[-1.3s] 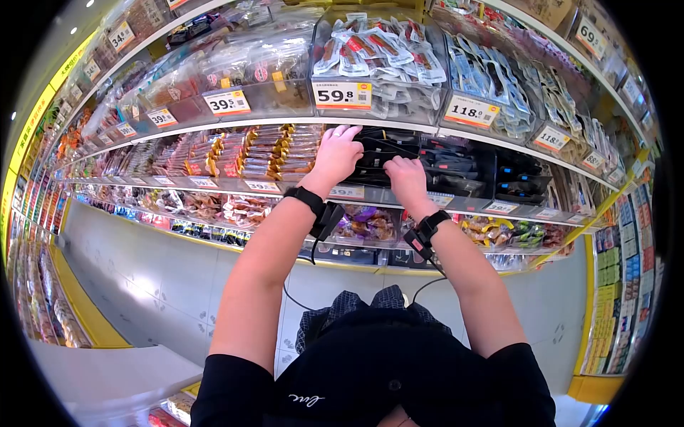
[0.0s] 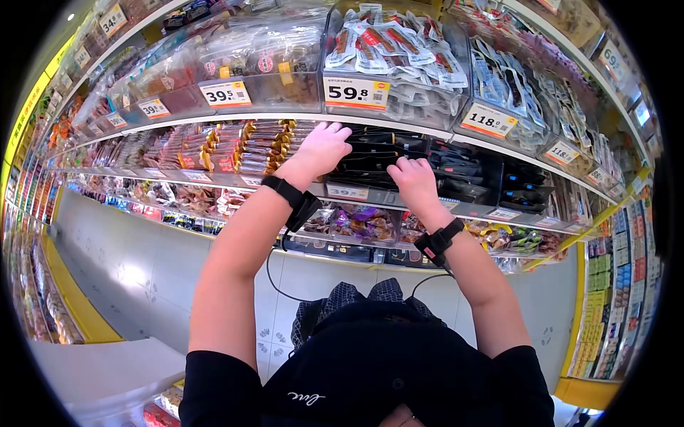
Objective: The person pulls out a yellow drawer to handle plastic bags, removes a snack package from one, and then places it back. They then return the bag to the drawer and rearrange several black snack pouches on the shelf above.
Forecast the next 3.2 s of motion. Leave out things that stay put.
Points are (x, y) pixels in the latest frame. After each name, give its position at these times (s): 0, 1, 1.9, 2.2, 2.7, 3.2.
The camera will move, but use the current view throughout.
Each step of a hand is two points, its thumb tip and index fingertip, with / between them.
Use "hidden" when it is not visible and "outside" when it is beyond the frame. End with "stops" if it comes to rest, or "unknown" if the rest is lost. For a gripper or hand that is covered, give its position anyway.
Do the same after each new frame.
stack of black snack pouches: (374, 153) (393, 158) (382, 158) (377, 154) (384, 147) (387, 155)
left hand: (337, 151)/(343, 149) (379, 173)/(376, 137) (374, 175)/(368, 141) (376, 173)/(364, 137) (387, 149)/(368, 123) (385, 146)/(371, 123)
right hand: (398, 174)/(397, 172) (416, 150)/(413, 145) (390, 142)/(392, 131) (383, 138)/(384, 124) (389, 137)/(392, 123) (394, 144)/(402, 130)

